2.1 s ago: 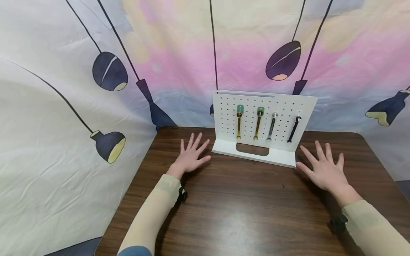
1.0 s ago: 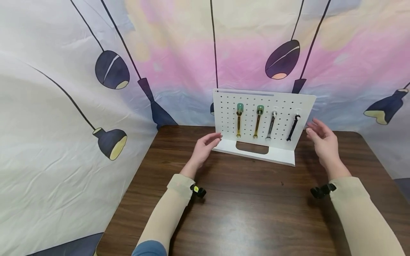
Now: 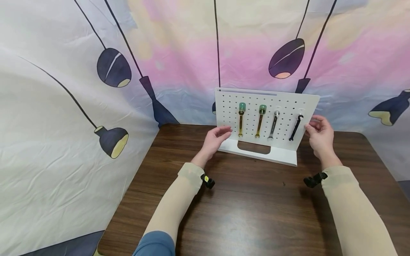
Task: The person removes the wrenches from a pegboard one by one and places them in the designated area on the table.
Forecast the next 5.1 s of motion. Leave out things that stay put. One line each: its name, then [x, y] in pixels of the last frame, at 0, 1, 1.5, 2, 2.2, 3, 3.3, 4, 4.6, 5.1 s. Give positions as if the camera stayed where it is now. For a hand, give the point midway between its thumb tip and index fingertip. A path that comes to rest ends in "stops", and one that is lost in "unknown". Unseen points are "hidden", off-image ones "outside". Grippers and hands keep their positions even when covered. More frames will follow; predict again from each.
gold combination wrench: [241, 124] [235, 124] [235, 125] [235, 127] [235, 129] [234, 132] stops
left hand: [226, 130] [230, 123] [232, 124] [232, 127] [232, 128] [231, 130] stops
right hand: [303, 121] [294, 119] stops

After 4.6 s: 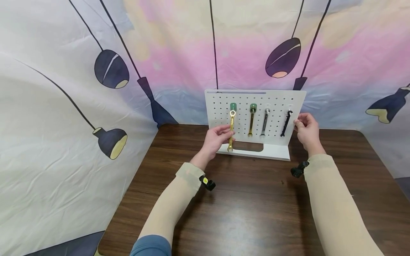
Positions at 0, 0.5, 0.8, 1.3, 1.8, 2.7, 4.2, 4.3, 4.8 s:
gold combination wrench: [231, 131] [231, 131] [230, 131] [231, 131] [230, 131] [231, 131] [214, 168] stops
left hand: [228, 129] [227, 129] [226, 129] [227, 129] [227, 129] [227, 129] [210, 167] [210, 168] [210, 171]

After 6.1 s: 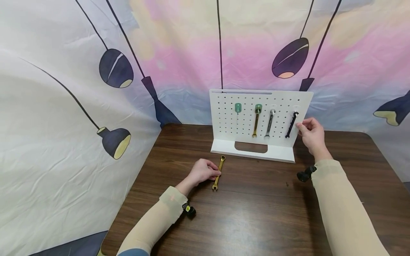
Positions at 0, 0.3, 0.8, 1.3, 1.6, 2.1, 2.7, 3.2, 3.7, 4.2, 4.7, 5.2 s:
left hand: [214, 173] [215, 174] [214, 175] [214, 175] [214, 174] [214, 171] [220, 160] [232, 150] [240, 134] [246, 130] [250, 123] [253, 121]

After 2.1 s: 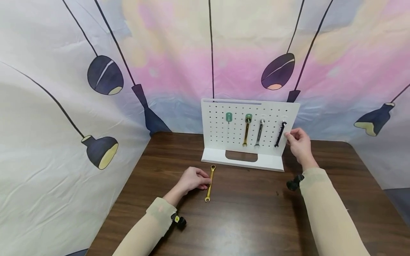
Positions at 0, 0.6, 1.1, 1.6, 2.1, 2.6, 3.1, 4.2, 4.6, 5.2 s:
left hand: [205, 180] [211, 169] [223, 158] [232, 142] [237, 138] [241, 131] [244, 129] [245, 130] [247, 131] [249, 131]

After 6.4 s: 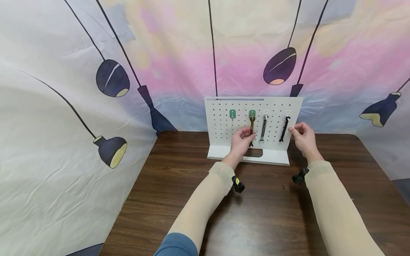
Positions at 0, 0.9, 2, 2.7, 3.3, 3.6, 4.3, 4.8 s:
gold combination wrench: [252, 132] [252, 136] [251, 137] [251, 137] [251, 136] [252, 135] [247, 148] [240, 161]
left hand: [250, 132] [249, 140] [248, 141] [248, 141] [249, 139] [249, 139] [245, 152] [237, 164]

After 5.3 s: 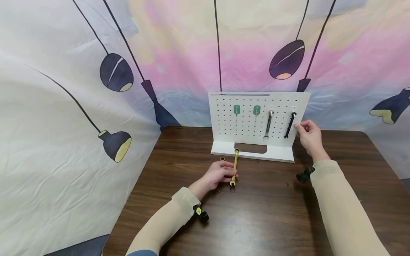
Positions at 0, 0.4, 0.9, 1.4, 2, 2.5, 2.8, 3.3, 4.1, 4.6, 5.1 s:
gold combination wrench: [235, 168] [231, 172] [231, 173] stops
left hand: [232, 170] [228, 174] [228, 174] [227, 176] [227, 176] [229, 177] [228, 176] [228, 178] [229, 172] [241, 160] [256, 139]

